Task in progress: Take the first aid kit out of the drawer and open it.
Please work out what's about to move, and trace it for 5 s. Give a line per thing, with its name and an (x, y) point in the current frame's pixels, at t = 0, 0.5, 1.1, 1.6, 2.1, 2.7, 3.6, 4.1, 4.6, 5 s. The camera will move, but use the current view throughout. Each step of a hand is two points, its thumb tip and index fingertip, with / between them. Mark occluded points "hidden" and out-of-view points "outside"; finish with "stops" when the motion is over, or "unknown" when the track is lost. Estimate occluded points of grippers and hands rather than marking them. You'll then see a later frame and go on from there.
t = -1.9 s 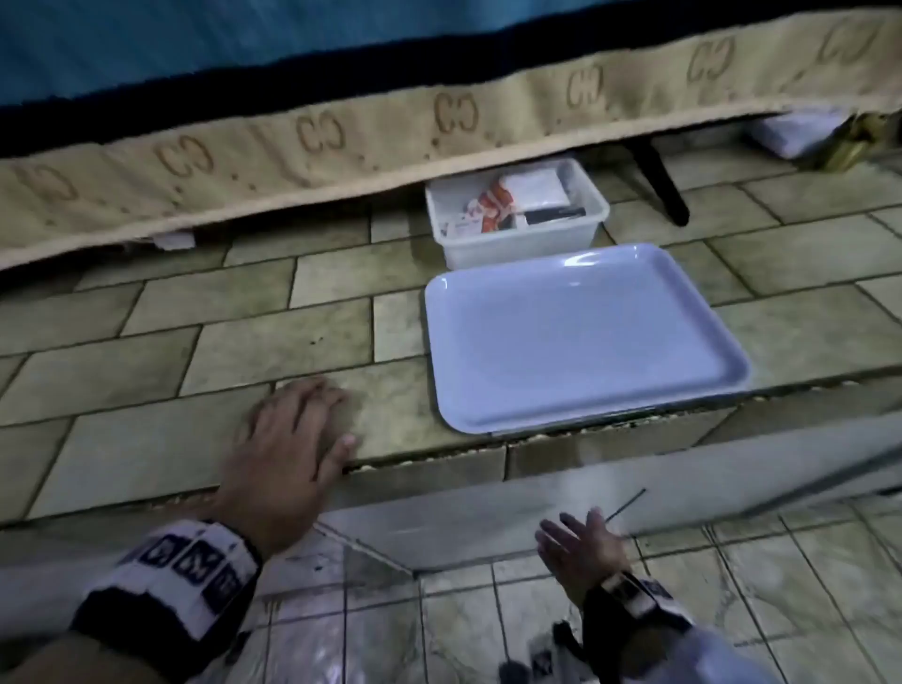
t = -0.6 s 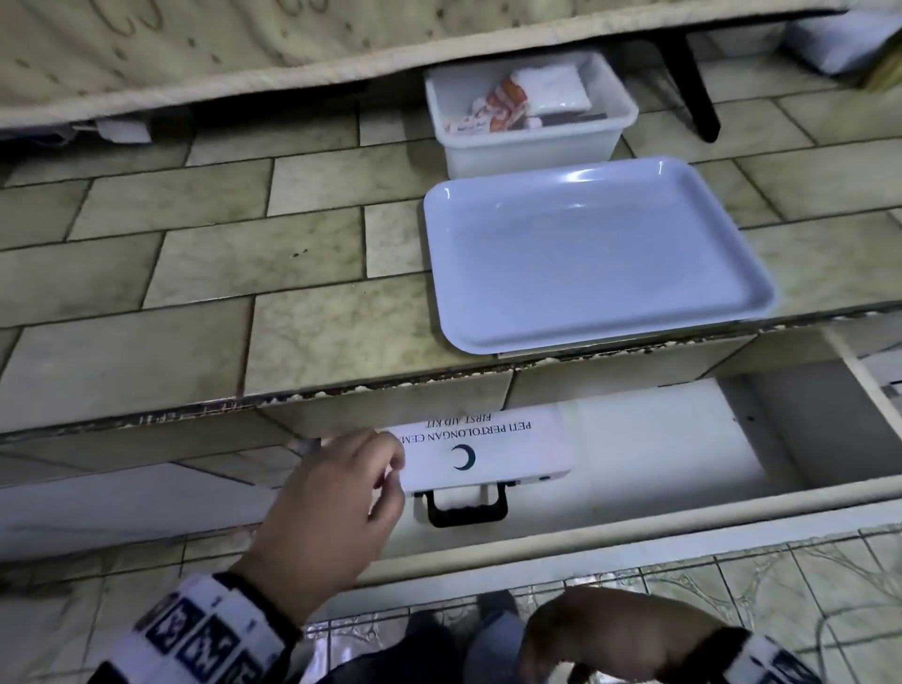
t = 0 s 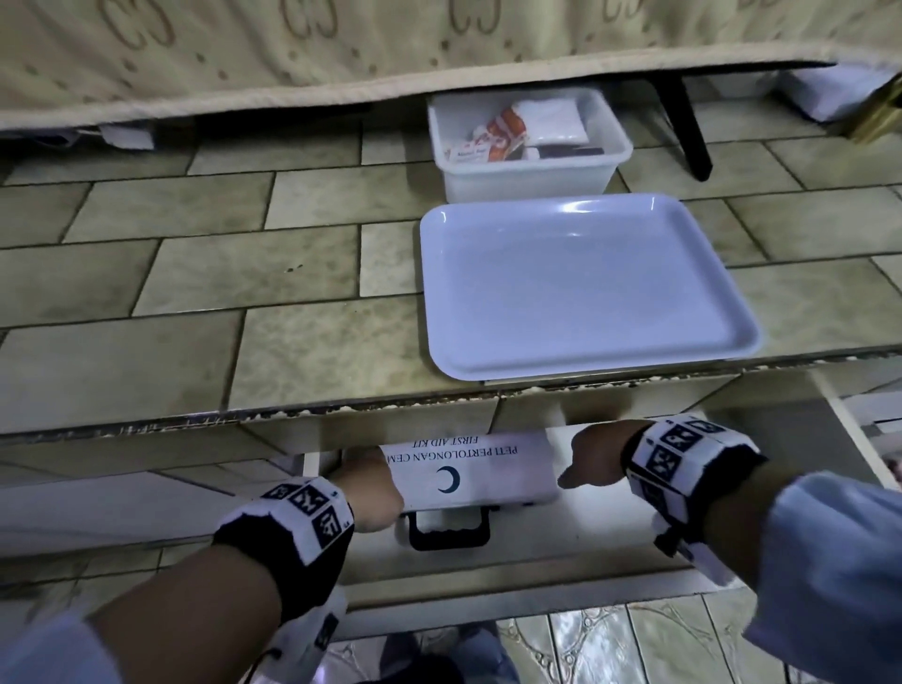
white drawer: (599, 522) (599, 522) (599, 522) (599, 522) (599, 522) (584, 517) (419, 470) hidden hidden hidden
white first aid kit case: (451, 475) (478, 477) (490, 504) (305, 526) (193, 267) (190, 263) (190, 263) (208, 215) (216, 149) (197, 100)
left hand: (390, 482)/(372, 468) (385, 477)/(385, 493) (389, 505)/(377, 497) outside/(35, 542) outside outside/(384, 559) (73, 344)/(88, 355) (105, 248)/(110, 268) (97, 177)/(108, 192) (58, 39)/(32, 14)
right hand: (557, 471)/(598, 482) (562, 468)/(595, 478) (585, 495)/(651, 527) (530, 484)/(616, 454) (336, 245)/(354, 245) (605, 630)/(638, 613) (344, 277)/(353, 286) (324, 199)/(324, 230) (355, 121)/(370, 147) (353, 32)/(360, 1)

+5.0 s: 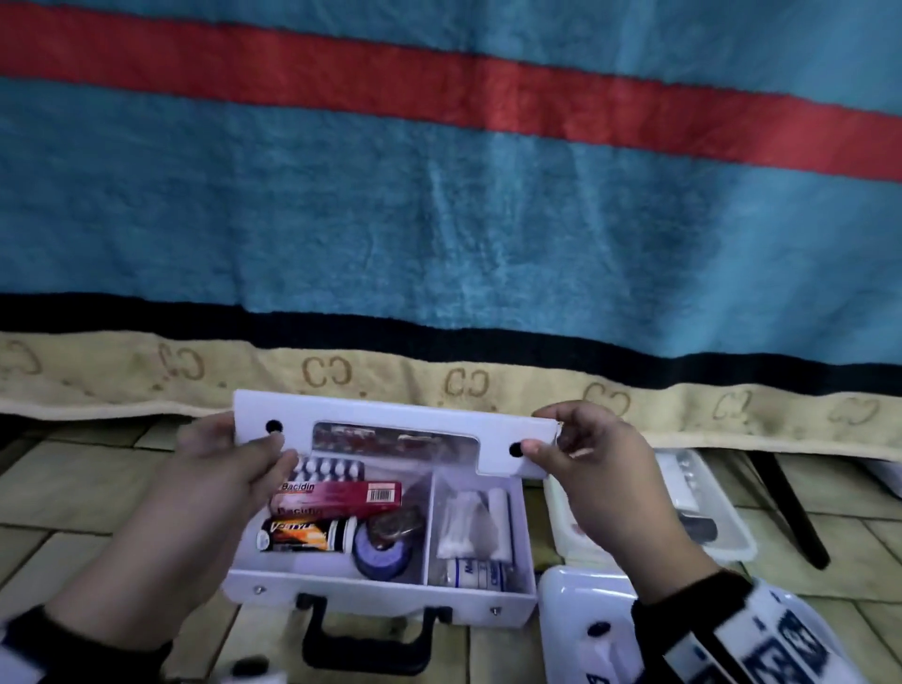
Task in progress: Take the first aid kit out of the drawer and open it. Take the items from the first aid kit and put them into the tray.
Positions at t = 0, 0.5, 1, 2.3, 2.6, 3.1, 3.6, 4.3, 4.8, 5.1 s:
white first aid kit case: (388, 515) (413, 477) (430, 469) (430, 469) (430, 469) (430, 469) (430, 469) (430, 469) (430, 469) (402, 494)
clear plastic lid: (669, 503) (669, 503) (669, 503) (690, 404) outside (715, 560) (670, 573) (641, 572) hidden hidden
white plastic tub of supplies: (669, 513) (669, 513) (669, 513) (657, 513) (669, 512) (671, 479) (666, 506) (636, 508) (632, 522) (632, 522)
left hand: (282, 432)/(275, 423) (345, 385)/(311, 356) (419, 430)/(435, 442) (591, 553)/(596, 552) (599, 524)/(615, 536) (610, 506)/(608, 497) (600, 526)/(604, 531) (576, 549)/(578, 543) (387, 515)/(380, 501) (277, 582)/(283, 573)
right hand: (521, 441)/(534, 424) (530, 367)/(546, 346) (559, 550)/(577, 508) (799, 391)/(781, 390) outside (785, 554)/(778, 540) (767, 587)/(772, 594) (709, 535)/(739, 568) (698, 502)/(713, 486) (535, 527)/(535, 523)

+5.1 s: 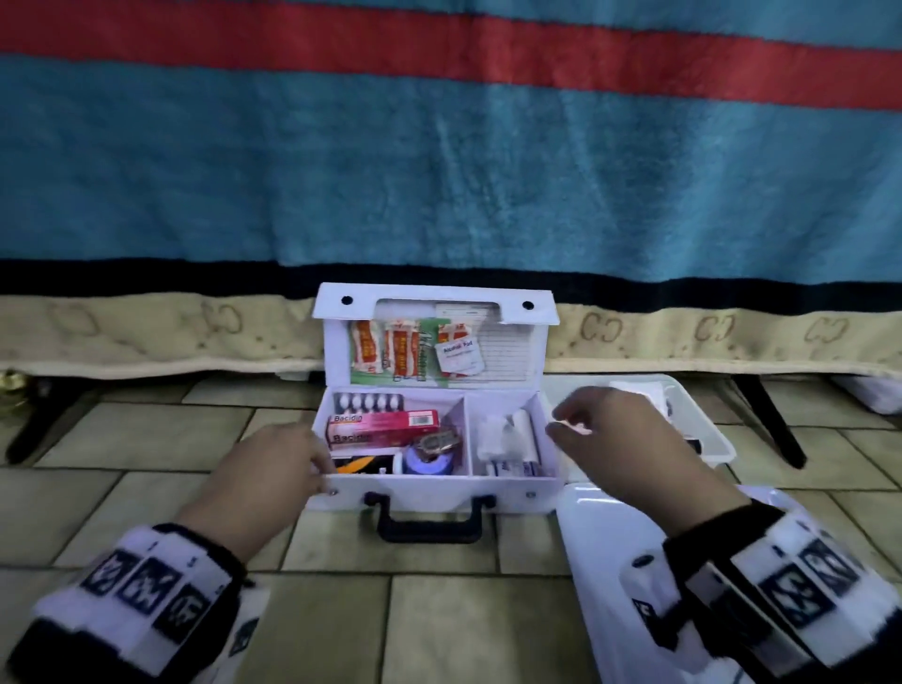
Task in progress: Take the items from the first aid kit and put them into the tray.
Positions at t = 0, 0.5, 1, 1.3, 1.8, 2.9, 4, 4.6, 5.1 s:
black and orange tube: (366, 465) (366, 465) (382, 447) (575, 383) (613, 505) hidden (611, 509) stops
pink Bacidin box: (383, 427) (383, 427) (383, 427) (383, 427) (383, 427) (375, 428) (777, 536) (805, 538) (833, 540)
blister pack of pills: (369, 402) (369, 402) (369, 402) (369, 402) (369, 402) (369, 402) (369, 402) (369, 402) (370, 444)
left hand: (333, 487)/(336, 480) (330, 480)/(336, 480) (335, 482)/(336, 473) (323, 468)/(333, 476) (325, 468)/(364, 461) (324, 471)/(358, 464) (374, 471)/(390, 480) (333, 485)/(342, 491) (338, 476)/(345, 470)
right hand: (549, 422)/(548, 423) (390, 454)/(383, 448) (400, 447)/(375, 433) (601, 399)/(595, 378) (634, 524)/(627, 486) (402, 449)/(412, 439) (791, 554)/(807, 568) (593, 472)/(599, 457) (352, 458)/(401, 457)

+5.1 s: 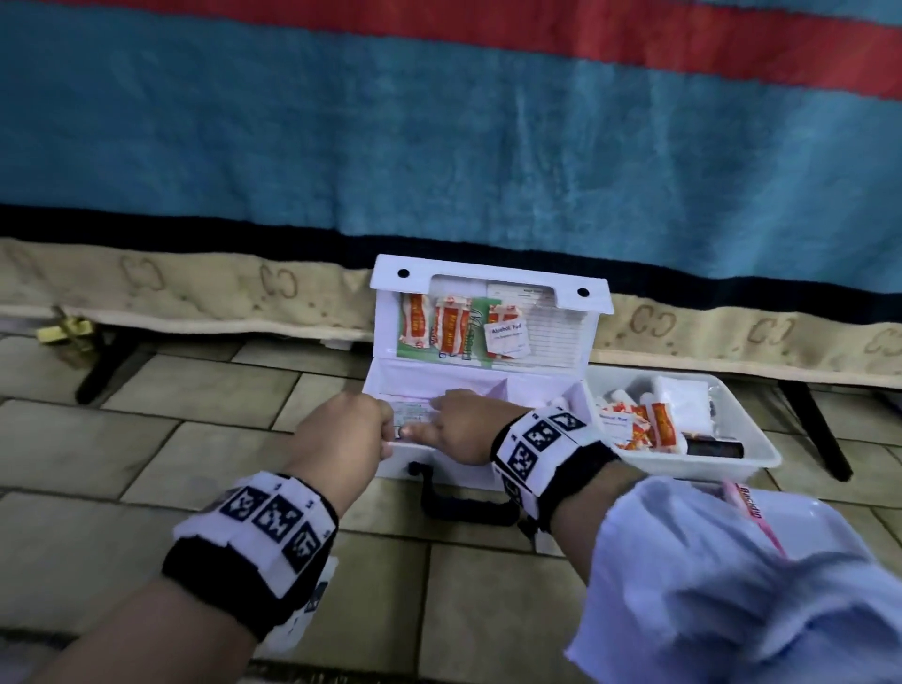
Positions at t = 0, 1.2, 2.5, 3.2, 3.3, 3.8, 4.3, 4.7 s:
blister pack of pills: (410, 417) (749, 487) (750, 551) hidden hidden hidden hidden hidden
blue tape roll: (467, 439) (467, 439) (467, 439) (467, 439) (467, 439) (467, 435) (546, 398) (682, 556)
small folding metal scissors: (479, 428) (479, 428) (479, 428) (479, 428) (479, 428) (472, 429) (557, 392) (686, 544)
left hand: (384, 445)/(391, 440) (450, 456)/(458, 457) stops
right hand: (397, 430)/(439, 433) (768, 504)/(770, 517) (762, 580)/(753, 537) (583, 428)/(568, 432) (558, 429)/(550, 431) (465, 427)/(468, 430) (540, 426)/(551, 400) (672, 589)/(673, 538)

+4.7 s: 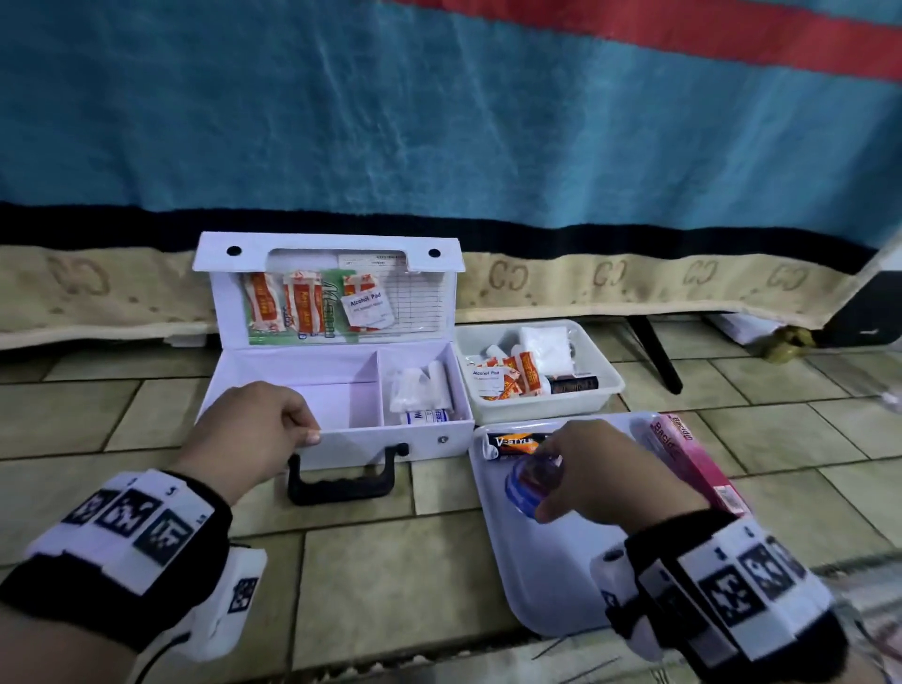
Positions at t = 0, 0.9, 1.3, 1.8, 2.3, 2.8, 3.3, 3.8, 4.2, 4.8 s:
small folding metal scissors: (544, 474) (568, 482) stops
clear bag of cotton swabs: (410, 389) (410, 389) (410, 389) (399, 389) (457, 357) (657, 442) (637, 429) stops
crepe bandage roll with blue label: (426, 416) (426, 416) (426, 416) (426, 416) (426, 416) (426, 416) (426, 416) (426, 363) (604, 410) (598, 433)
left hand: (317, 435)/(314, 442) (316, 433)/(316, 441) (316, 425)/(312, 438) (319, 426)/(288, 458) stops
right hand: (533, 516)/(535, 471) (562, 495)/(599, 492) (484, 405)/(482, 400) (424, 405)/(411, 407) (477, 349)/(469, 342) (686, 418)/(674, 424) (435, 402)/(411, 393) (407, 378)/(430, 360) (602, 379)/(604, 420) (587, 407)/(595, 426)

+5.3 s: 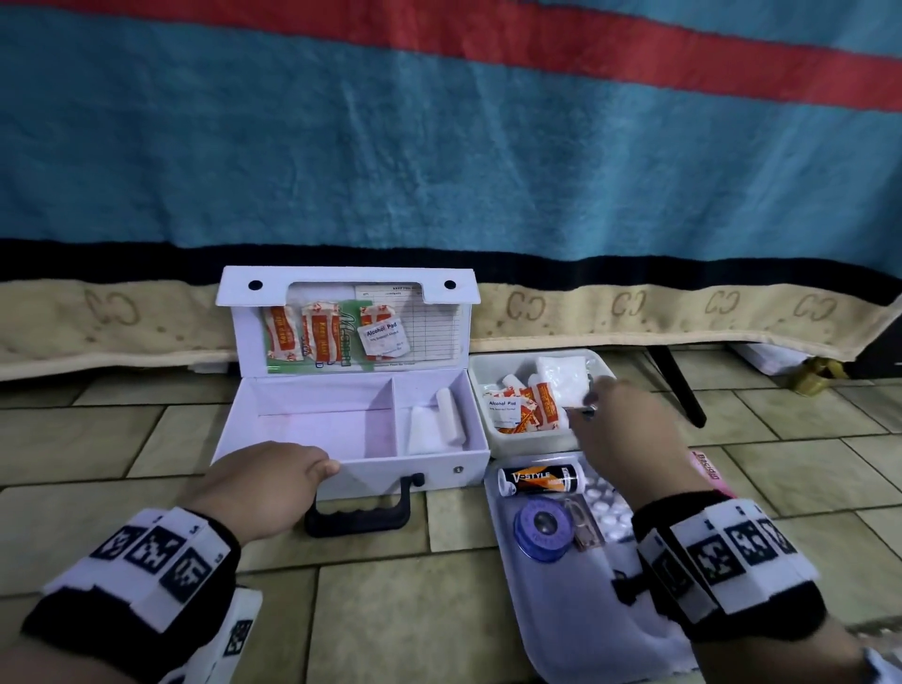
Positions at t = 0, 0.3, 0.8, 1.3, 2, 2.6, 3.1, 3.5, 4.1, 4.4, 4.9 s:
slim white gauze roll: (450, 416) (474, 405) (524, 383) (673, 513) (683, 514) (683, 514) (683, 514) (683, 514) hidden hidden hidden
flat white gauze packet: (427, 430) (427, 430) (427, 430) (427, 430) (427, 430) (429, 362) (613, 567) (571, 611) (566, 596) hidden hidden
right hand: (572, 404)/(585, 404) (426, 425)/(430, 433) (524, 398)/(535, 386) (661, 489)/(674, 496) (364, 445)/(428, 482) (391, 407)/(423, 375) (629, 635)/(612, 584) outside (406, 402)/(406, 352) (416, 315)/(395, 282) (393, 315)/(386, 309)

